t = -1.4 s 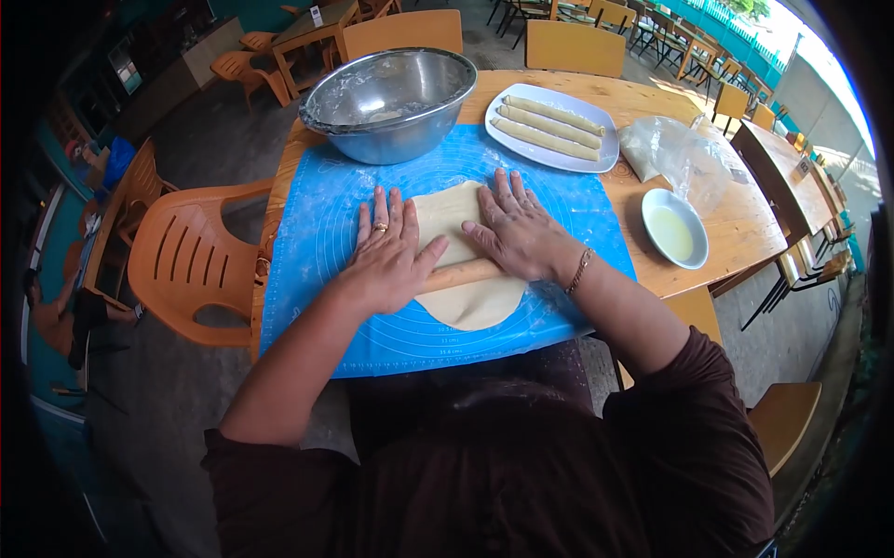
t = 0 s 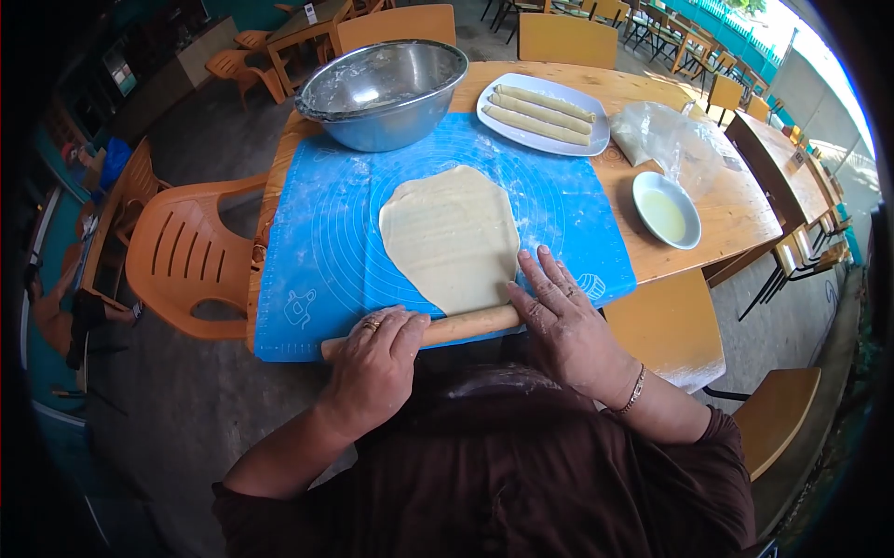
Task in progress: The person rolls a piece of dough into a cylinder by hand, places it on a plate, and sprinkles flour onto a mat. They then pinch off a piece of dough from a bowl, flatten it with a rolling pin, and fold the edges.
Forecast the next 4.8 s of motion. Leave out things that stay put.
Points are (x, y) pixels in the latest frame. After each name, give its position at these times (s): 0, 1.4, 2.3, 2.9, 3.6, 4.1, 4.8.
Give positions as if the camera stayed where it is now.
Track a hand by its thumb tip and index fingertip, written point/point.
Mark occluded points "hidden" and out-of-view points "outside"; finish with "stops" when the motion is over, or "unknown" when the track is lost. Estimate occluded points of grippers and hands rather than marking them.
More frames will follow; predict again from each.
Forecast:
wooden rolling pin: (439, 331) (442, 229) (406, 205) (402, 188) (401, 188) (404, 171) (398, 161)
left hand: (410, 339)/(418, 314) (403, 229)/(371, 188) (421, 282)/(383, 214) (433, 244)/(382, 185) (430, 246)/(375, 185) (412, 198)/(356, 157) (360, 188)/(356, 169)
right hand: (538, 331)/(515, 285) (493, 209)/(508, 162) (482, 239)/(486, 178) (460, 185)/(466, 154) (449, 190)/(461, 150) (431, 158)/(443, 127) (452, 152)/(448, 141)

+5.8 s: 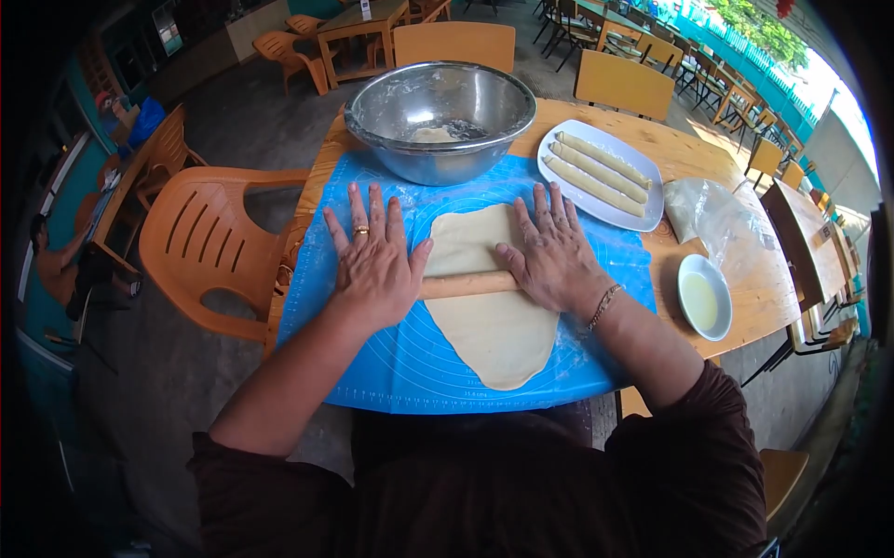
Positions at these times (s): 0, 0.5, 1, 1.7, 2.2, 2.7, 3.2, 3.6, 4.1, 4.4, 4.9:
wooden rolling pin: (461, 286) (458, 325) (458, 331) (462, 372) (461, 337) (467, 333) (514, 296) (536, 280) (555, 262) (602, 236) (615, 273)
left hand: (425, 243)/(385, 196) (442, 349)/(412, 282) (441, 354)/(405, 287) (446, 429)/(415, 342) (441, 346)/(402, 270) (435, 349)/(417, 328) (488, 297)/(490, 256) (551, 245)/(527, 192) (567, 214)/(541, 166) (567, 221)/(557, 174) (525, 287)/(502, 228)
right hand: (503, 246)/(526, 200) (517, 329)/(541, 258) (515, 341)/(538, 272) (527, 407)/(544, 332) (512, 350)/(536, 277) (521, 355)/(528, 316) (566, 348)/(572, 313) (579, 307)/(604, 269) (587, 298)/(608, 270) (629, 291)/(639, 289) (643, 321)/(651, 298)

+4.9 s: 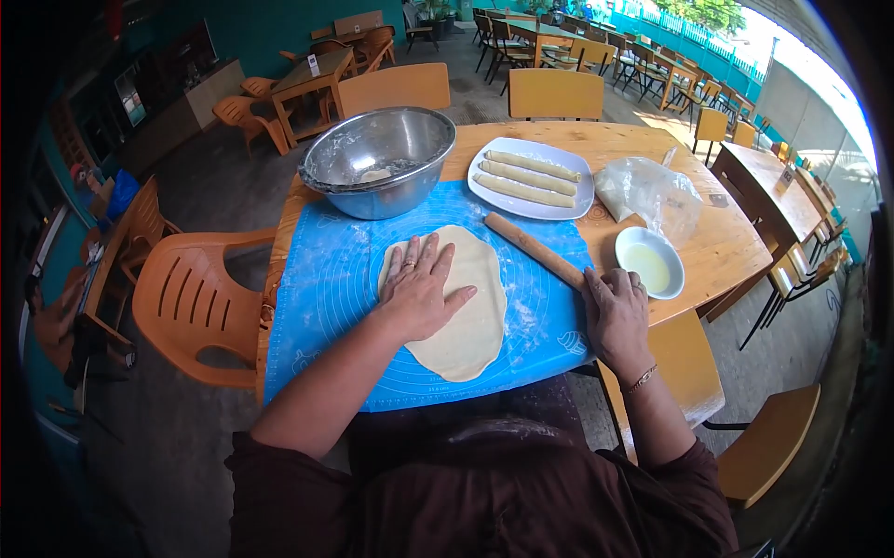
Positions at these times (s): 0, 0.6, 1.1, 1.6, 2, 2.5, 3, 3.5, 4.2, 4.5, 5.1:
flattened sheet of dough: (447, 301) (447, 301) (444, 301) (439, 303) (437, 301) (427, 298) (434, 305) (438, 301) (438, 304) (436, 305) (428, 302)
left hand: (469, 288)/(442, 243) (397, 259)/(380, 235) (397, 245)/(389, 236) (394, 252)/(390, 238) (394, 254)/(393, 239) (376, 235)/(374, 229) (371, 235)/(370, 229) (396, 242)/(394, 236) (400, 227)/(398, 247) (403, 228)/(399, 246) (378, 212)/(381, 229)
right hand: (587, 296)/(590, 274) (627, 254)/(644, 250) (651, 223)/(619, 227) (409, 302)/(430, 252) (453, 357)/(461, 294) (392, 371)/(394, 307) (383, 301)/(406, 245) (467, 391)/(466, 325) (467, 334)/(485, 274) (452, 401)/(447, 332) (415, 406)/(405, 333)

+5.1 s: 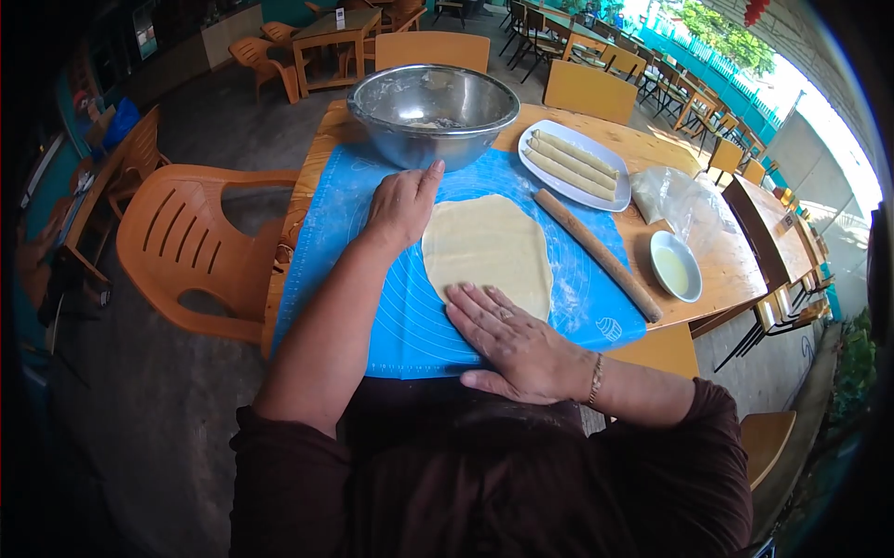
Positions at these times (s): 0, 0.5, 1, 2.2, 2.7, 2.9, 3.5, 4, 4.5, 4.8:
left hand: (441, 162)/(429, 182) (452, 175)/(435, 193) (489, 216)/(481, 205) (513, 355)/(509, 334) (506, 330)/(499, 327) (507, 331)/(502, 328) (512, 342)/(508, 329) (516, 347)/(514, 340) stops
right hand: (463, 375)/(458, 295) (463, 311)/(471, 245) (530, 376)/(530, 307) (546, 288)/(547, 258) (533, 342)/(533, 318) (539, 341)/(534, 319) (530, 339)/(532, 322) (534, 348)/(535, 333) stops

